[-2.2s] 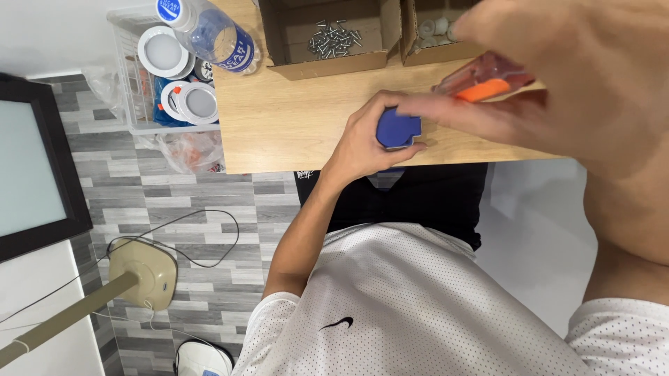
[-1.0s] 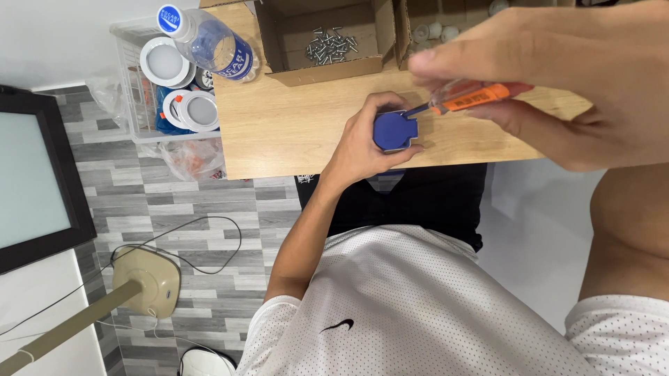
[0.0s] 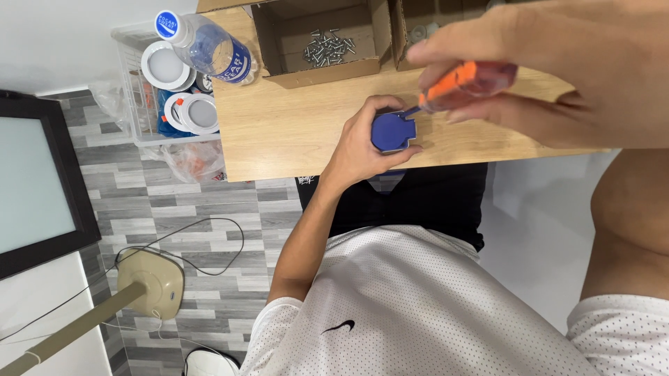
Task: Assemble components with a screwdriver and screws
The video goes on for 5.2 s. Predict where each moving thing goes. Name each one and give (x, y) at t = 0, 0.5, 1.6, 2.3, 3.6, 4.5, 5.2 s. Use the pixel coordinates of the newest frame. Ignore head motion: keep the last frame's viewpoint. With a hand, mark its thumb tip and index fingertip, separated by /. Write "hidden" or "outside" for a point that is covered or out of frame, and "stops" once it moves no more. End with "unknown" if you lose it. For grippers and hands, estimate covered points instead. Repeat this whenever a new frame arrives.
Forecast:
orange-handled screwdriver: (456, 88) (431, 93) (508, 100) (411, 26) (521, 108) (522, 125) (535, 138)
small silver screw: (401, 116) hidden (401, 117) (403, 120) (390, 107) stops
small silver screw: hidden hidden hidden hidden (353, 107) (353, 131) (368, 149)
left hand: (421, 151)/(401, 107) (421, 151)/(402, 111) (425, 146)/(402, 112) (427, 154)/(402, 121) (351, 123)/(334, 90) (364, 134)/(356, 125) (378, 157)/(366, 138)
right hand: (459, 110)/(417, 58) (401, 106)/(410, 46) (514, 111)/(497, 68) (406, 38)/(433, 13) (557, 107)/(607, 91) (557, 127)/(600, 103) (578, 146)/(582, 122)

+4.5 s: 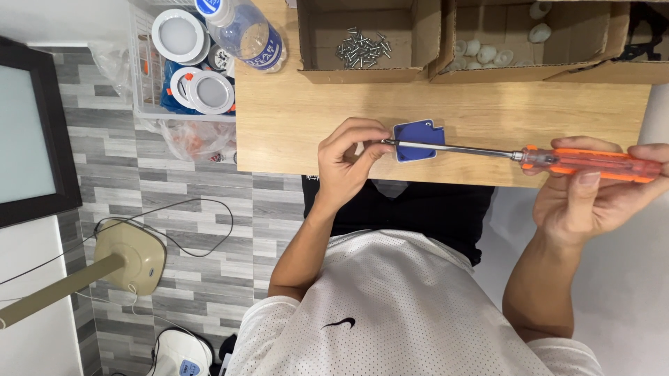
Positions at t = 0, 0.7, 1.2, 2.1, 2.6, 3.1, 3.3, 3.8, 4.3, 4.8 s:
orange-handled screwdriver: (552, 160) (566, 176) (582, 159) (514, 165) (522, 170) (503, 160) (508, 184) (510, 172) (517, 171) (501, 162)
small silver screw: (382, 141) (395, 162) (435, 154) (439, 154) (439, 154) (444, 154) stops
left hand: (393, 146)/(387, 136) (405, 172)/(398, 151) (420, 159)/(428, 127) (424, 164)/(427, 131) (424, 173)/(421, 123) (427, 180)/(420, 127) stops
right hand: (588, 168)/(635, 152) (609, 192)/(617, 168) (628, 171)/(598, 134) (450, 187)/(531, 130) (490, 190)/(503, 152) (484, 182)/(502, 121) (511, 192)/(493, 153) (435, 166)/(521, 139) (506, 186)/(505, 144) (492, 169)/(490, 128)

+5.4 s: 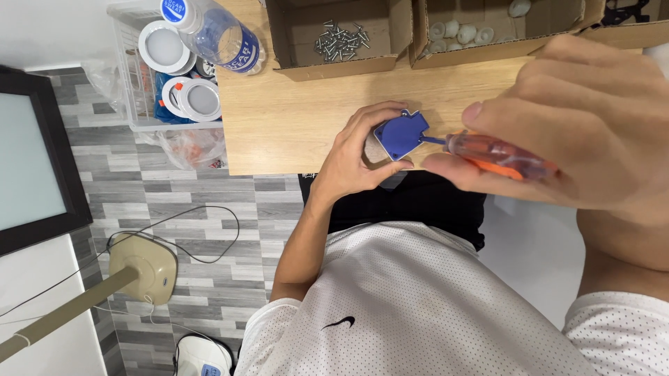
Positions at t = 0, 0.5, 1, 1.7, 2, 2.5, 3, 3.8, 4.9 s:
blue-lidded socket housing: (399, 137) (399, 136) (397, 137) (397, 137) (397, 137) (399, 137) (396, 141) (390, 150) (371, 128)
orange-handled screwdriver: (488, 156) (494, 168) (483, 151) (485, 144) (485, 148) (489, 151) (467, 152) (531, 87) (526, 67)
small silver screw: (405, 113) (404, 113) (403, 113) (402, 113) (403, 113) (402, 114) (395, 119) hidden (362, 110)
small silver screw: (421, 138) (420, 137) (420, 139) (418, 139) (419, 139) (422, 137) (418, 138) (408, 140) (392, 119)
left hand: (415, 168)/(402, 114) (415, 167)/(402, 116) (415, 168)/(401, 116) (414, 169)/(401, 115) (414, 169)/(400, 116) (416, 171)/(399, 117) (417, 178)/(392, 122) (428, 177)/(389, 131) (389, 157)/(359, 116)
right hand: (424, 166)/(473, 117) (499, 174)/(462, 139) (410, 179)/(503, 128) (441, 162)/(474, 98) (412, 175)/(487, 110) (478, 175)/(456, 121) (426, 179)/(461, 113) (562, 100)/(576, 92) (547, 84)/(624, 65)

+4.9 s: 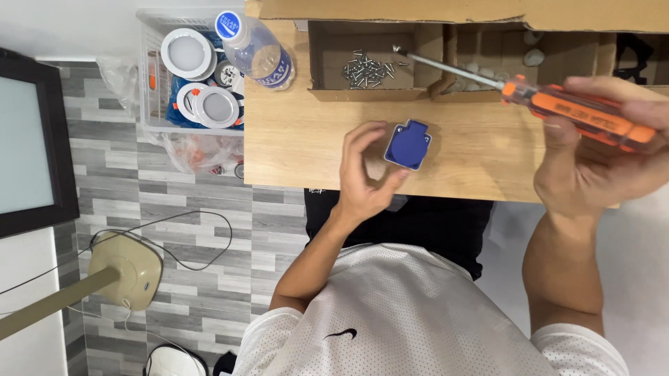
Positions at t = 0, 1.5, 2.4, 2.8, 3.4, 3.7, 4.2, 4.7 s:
blue-lidded socket housing: (408, 145) (408, 145) (398, 147) (402, 153) (407, 157) stops
orange-handled screwdriver: (544, 101) (554, 185) (530, 133) (510, 133) (503, 131) (514, 142) (501, 142) (509, 132)
small silver screw: (399, 128) (399, 128) (387, 147) (383, 154) (391, 165) stops
small silver screw: (396, 49) (387, 183) (419, 149) (425, 146) (430, 142) (434, 142) stops
left hand: (407, 172)/(381, 131) (393, 188)/(393, 165) (412, 165)/(416, 131) (420, 190)/(424, 138) (430, 191)/(431, 142) (430, 188)/(430, 142) (428, 189)/(425, 144) (427, 189)/(425, 144)
right hand: (562, 117)/(629, 107) (607, 194)/(584, 169) (541, 142)/(599, 83) (505, 146)/(519, 88) (442, 151)/(505, 86) (527, 146)/(491, 103) (450, 166)/(501, 116) (499, 155)/(498, 91)

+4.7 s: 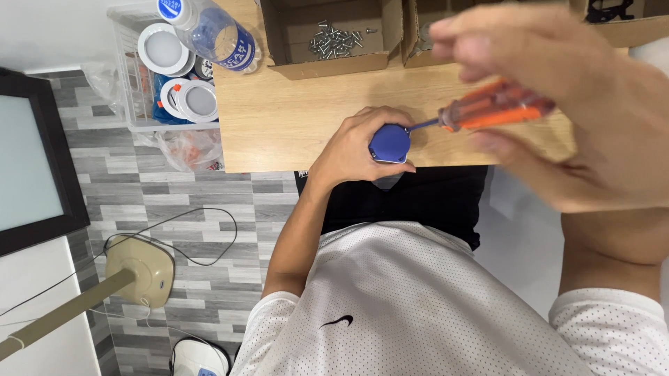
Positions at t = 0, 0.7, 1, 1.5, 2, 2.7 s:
orange-handled screwdriver: (483, 108) (476, 121) (460, 125) (472, 129) (466, 114) (464, 122)
right hand: (477, 133)/(465, 64) (406, 129)/(469, 95) (404, 144)/(445, 78) (447, 149)/(450, 119) (406, 158)/(458, 73) (411, 145)/(448, 81)

